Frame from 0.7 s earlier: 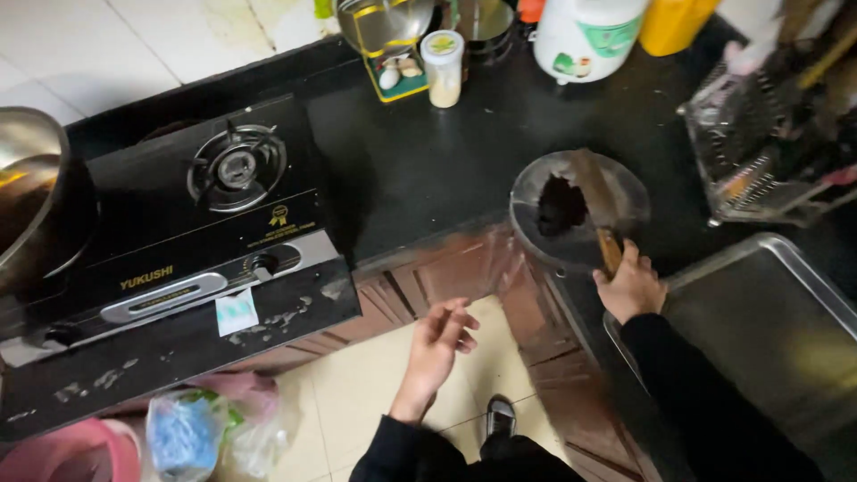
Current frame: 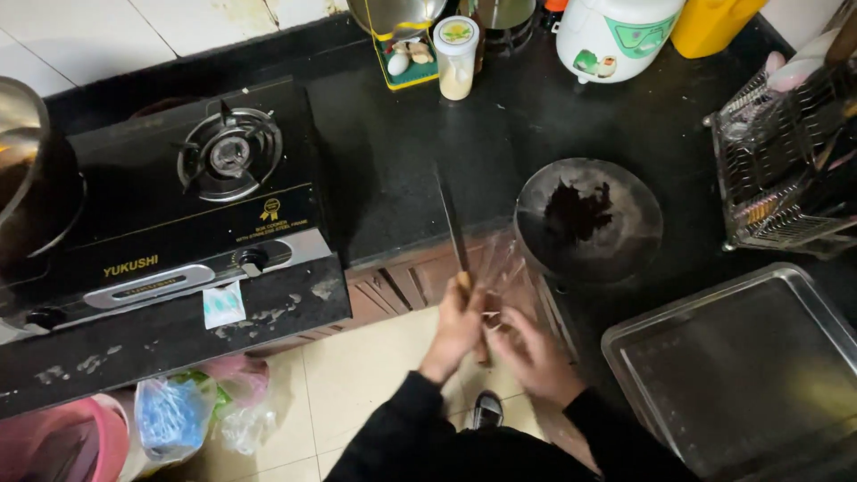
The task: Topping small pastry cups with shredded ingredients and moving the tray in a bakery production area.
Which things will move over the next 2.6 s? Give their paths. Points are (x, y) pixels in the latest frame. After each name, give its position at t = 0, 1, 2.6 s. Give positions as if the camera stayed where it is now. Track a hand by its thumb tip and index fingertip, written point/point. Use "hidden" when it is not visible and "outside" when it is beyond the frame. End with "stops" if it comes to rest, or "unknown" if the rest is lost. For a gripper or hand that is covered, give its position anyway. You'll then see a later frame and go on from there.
wooden-handled knife: (458, 254) (358, 294) outside
round dark cutting board: (588, 222) (583, 213) (296, 358)
left hand: (484, 292)/(479, 281) (361, 336)/(368, 336) outside
right hand: (487, 335)/(496, 300) (589, 251)/(605, 260) (300, 359)/(238, 336)

